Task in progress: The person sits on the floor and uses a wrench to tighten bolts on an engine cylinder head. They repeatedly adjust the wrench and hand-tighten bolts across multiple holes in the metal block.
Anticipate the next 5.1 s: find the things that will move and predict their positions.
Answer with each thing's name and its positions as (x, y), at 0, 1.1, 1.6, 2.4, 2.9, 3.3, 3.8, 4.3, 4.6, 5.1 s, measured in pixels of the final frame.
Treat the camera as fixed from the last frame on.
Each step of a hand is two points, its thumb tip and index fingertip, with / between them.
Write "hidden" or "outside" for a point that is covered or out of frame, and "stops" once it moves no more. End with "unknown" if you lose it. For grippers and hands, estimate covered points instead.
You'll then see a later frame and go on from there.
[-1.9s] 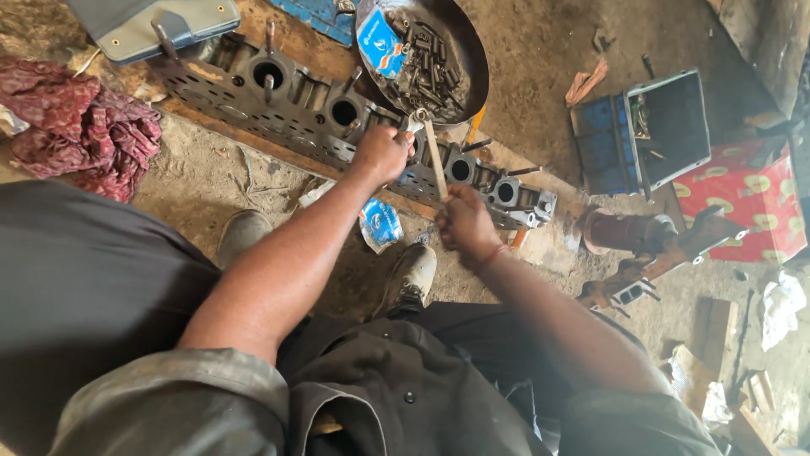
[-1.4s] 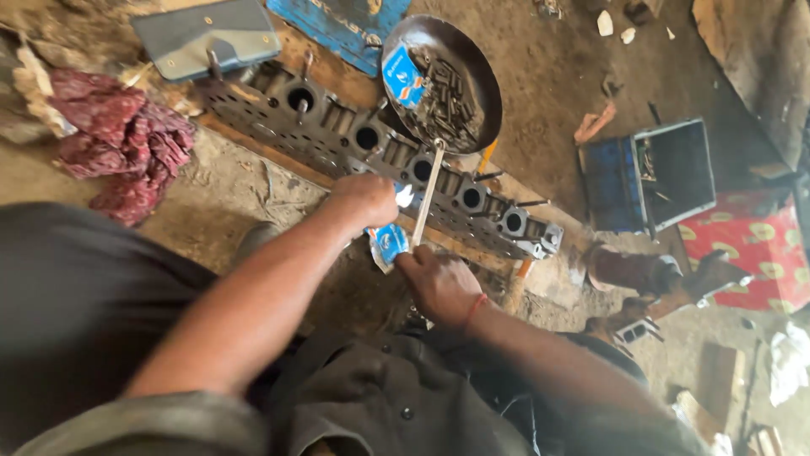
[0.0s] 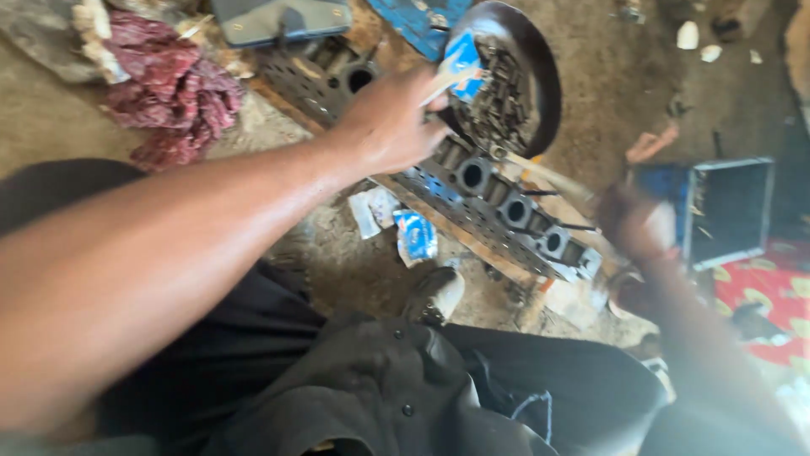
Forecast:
long silver ring wrench: (553, 179) (555, 128) (490, 200) (741, 141) (501, 196) (505, 188) (476, 207) (493, 127) (503, 79) (544, 178)
silver offset ring wrench: (443, 80) (417, 136) (419, 141) (411, 138) (421, 137) (422, 138) (419, 132) (420, 136) stops
left hand: (437, 132)/(434, 101) (426, 157)/(419, 145) (427, 160)/(419, 135) (420, 154)/(413, 138) (432, 153)/(412, 143) (428, 150)/(418, 148) (434, 155)/(426, 152) (444, 147)/(433, 140) (451, 150)/(428, 147) (451, 153)/(422, 153)
right hand: (605, 196)/(613, 191) (600, 84)/(614, 83) (485, 283)/(469, 268) (747, 211)/(762, 180) (523, 261)/(522, 216) (526, 261)/(520, 208) (461, 280)/(453, 259) (385, 144)/(386, 129) outside (597, 208)/(604, 204)

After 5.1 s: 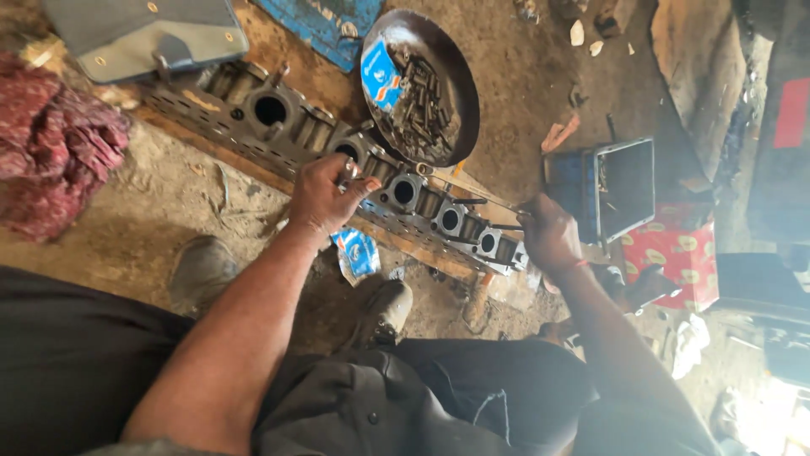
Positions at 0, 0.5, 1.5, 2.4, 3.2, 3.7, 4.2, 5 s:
long silver ring wrench: (475, 191) (439, 226) (478, 200) (413, 241) (407, 212) (419, 212) (346, 193) (345, 199)
silver offset ring wrench: (347, 174) (351, 171) (352, 174) (347, 174) (402, 141) (415, 143) (408, 147) (404, 129)
left hand: (382, 184)/(352, 184) (383, 183)/(350, 185) (379, 174)/(354, 184) (370, 182)/(345, 178) (411, 168)/(404, 164) (406, 165)/(394, 157) (414, 171)/(414, 172) (409, 167)/(407, 164)
right hand: (525, 215)/(530, 211) (455, 303)/(452, 286) (519, 225)/(522, 228) (416, 307)/(401, 288) (426, 244)/(426, 246) (435, 247)/(430, 255) (287, 223)/(273, 235) (299, 253)/(284, 242)

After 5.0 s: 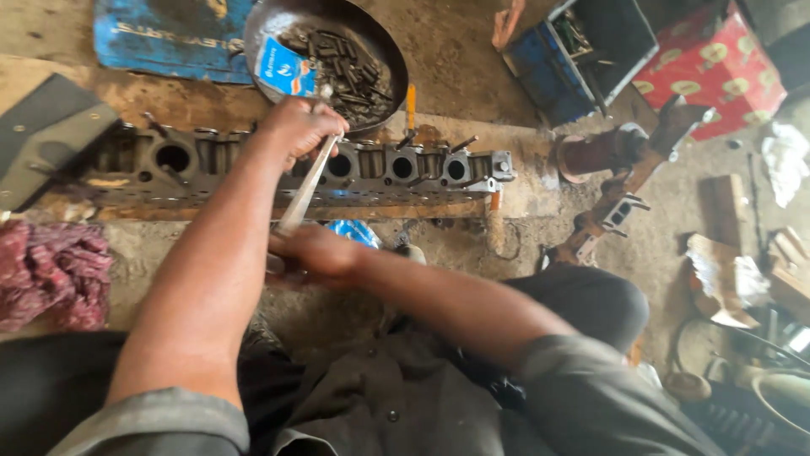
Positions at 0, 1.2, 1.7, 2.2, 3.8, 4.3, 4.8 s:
long silver ring wrench: (308, 187) (310, 192) (384, 166) (377, 171) (346, 193) (389, 158) (358, 177)
silver offset ring wrench: (321, 96) (333, 108) (330, 103) (326, 99) (325, 103) stops
right hand: (290, 252)/(276, 250) (282, 230)/(270, 246) (424, 204)/(415, 213) (429, 238)/(418, 231) (345, 233)/(339, 248) (432, 190)/(424, 201) (373, 213)/(369, 225)

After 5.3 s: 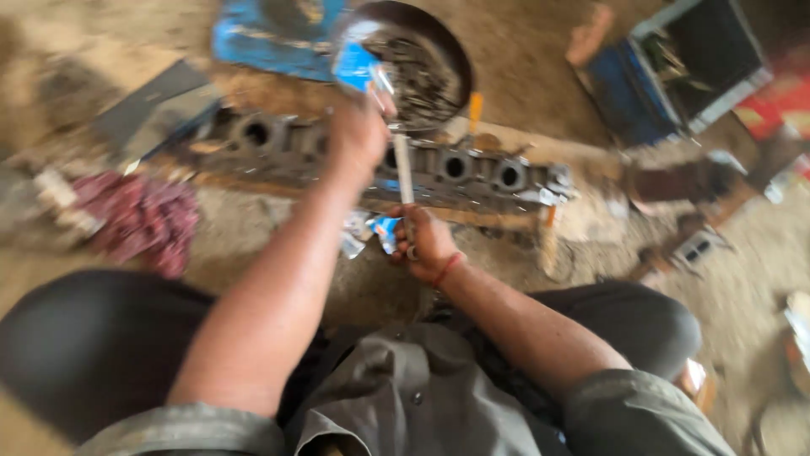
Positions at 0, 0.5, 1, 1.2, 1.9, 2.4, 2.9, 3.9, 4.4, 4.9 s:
long silver ring wrench: (405, 181) (415, 185) (425, 177) (424, 174) (413, 178) (410, 177) (490, 159) (263, 225) (256, 250) (253, 252)
silver offset ring wrench: (381, 86) (404, 149) (403, 141) (401, 140) (401, 140) (402, 140) (395, 143) (267, 240) (256, 256) (253, 256)
left hand: (374, 92)/(390, 108) (399, 167)/(402, 157) (400, 156)/(396, 144) (398, 160)/(395, 147) (402, 160)/(401, 157) (392, 158)/(398, 154) (394, 158)/(388, 155) (181, 20)/(240, 88) (185, 24)/(254, 108) (191, 40)/(266, 88)
right hand: (409, 207)/(395, 216) (419, 204)/(407, 213) (417, 236)/(430, 225) (427, 235)/(438, 221) (406, 214)/(406, 218) (394, 224)/(396, 223) (497, 211)/(492, 219) (409, 121)/(407, 118) (401, 132)/(402, 109) (389, 126)/(400, 99)

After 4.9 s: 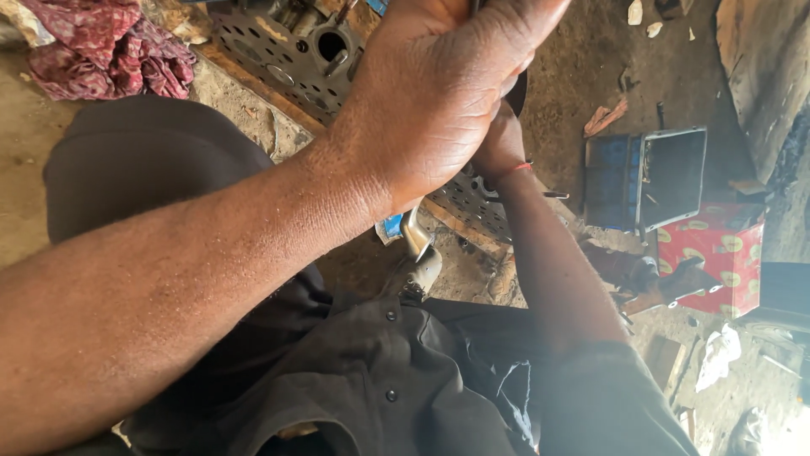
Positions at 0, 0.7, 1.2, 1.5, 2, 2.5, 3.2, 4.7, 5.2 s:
long silver ring wrench: (413, 225) (414, 236) (503, 62) (499, 67) (500, 71) (507, 70) (507, 62) (365, 74) (340, 112)
silver offset ring wrench: (411, 231) (413, 238) (489, 58) (483, 63) (484, 69) (491, 66) (486, 64) (343, 92) (340, 112)
left hand: outside/(532, 74) outside/(560, 54) (567, 72)/(504, 145) (563, 89)/(499, 150) (570, 83)/(501, 154) (569, 87)/(494, 160) (543, 89)/(491, 144) (379, 95)/(376, 86) (403, 65)/(406, 60)
right hand: (453, 116)/(471, 96) (505, 116)/(506, 107) (542, 154)/(536, 146) (536, 155)/(528, 150) (530, 160)/(528, 156) (536, 167)/(531, 154) (531, 167)/(522, 161) (495, 149)/(508, 164) (490, 142)/(504, 153)

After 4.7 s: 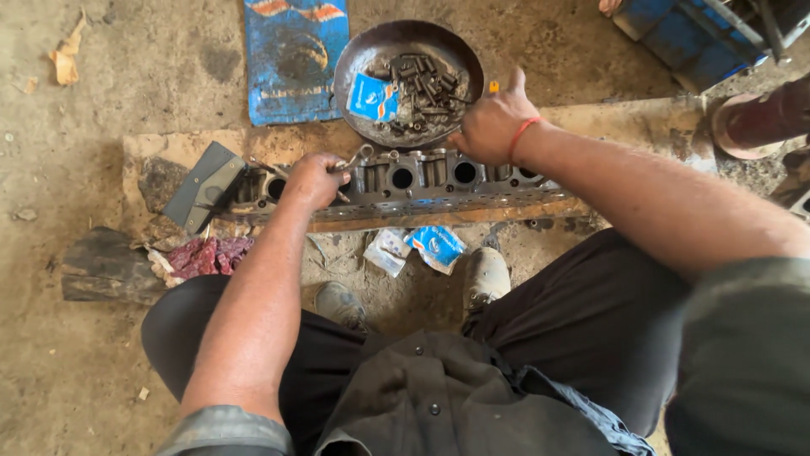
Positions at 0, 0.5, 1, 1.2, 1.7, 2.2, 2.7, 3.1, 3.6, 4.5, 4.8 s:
long silver ring wrench: (344, 166) (333, 212) (365, 270) stops
silver offset ring wrench: (339, 190) (333, 212) (365, 270) stops
left hand: (350, 177)/(348, 171) (335, 152)/(337, 146) (379, 167)/(362, 157) (403, 165)/(381, 149) (402, 160)/(377, 143) (399, 163)/(398, 140) (404, 163)/(390, 145) (397, 162)/(393, 145) (407, 162)/(384, 149) (416, 162)/(390, 146) (401, 166)/(412, 142)
right hand: (454, 142)/(488, 137) (447, 139)/(477, 132) (454, 147)/(481, 133) (450, 145)/(475, 132) (450, 145)/(482, 133) (450, 145)/(477, 130) (447, 146)/(480, 138) (451, 144)/(475, 127) (471, 150)/(493, 142) (462, 145)/(491, 138) (463, 150)/(501, 140)

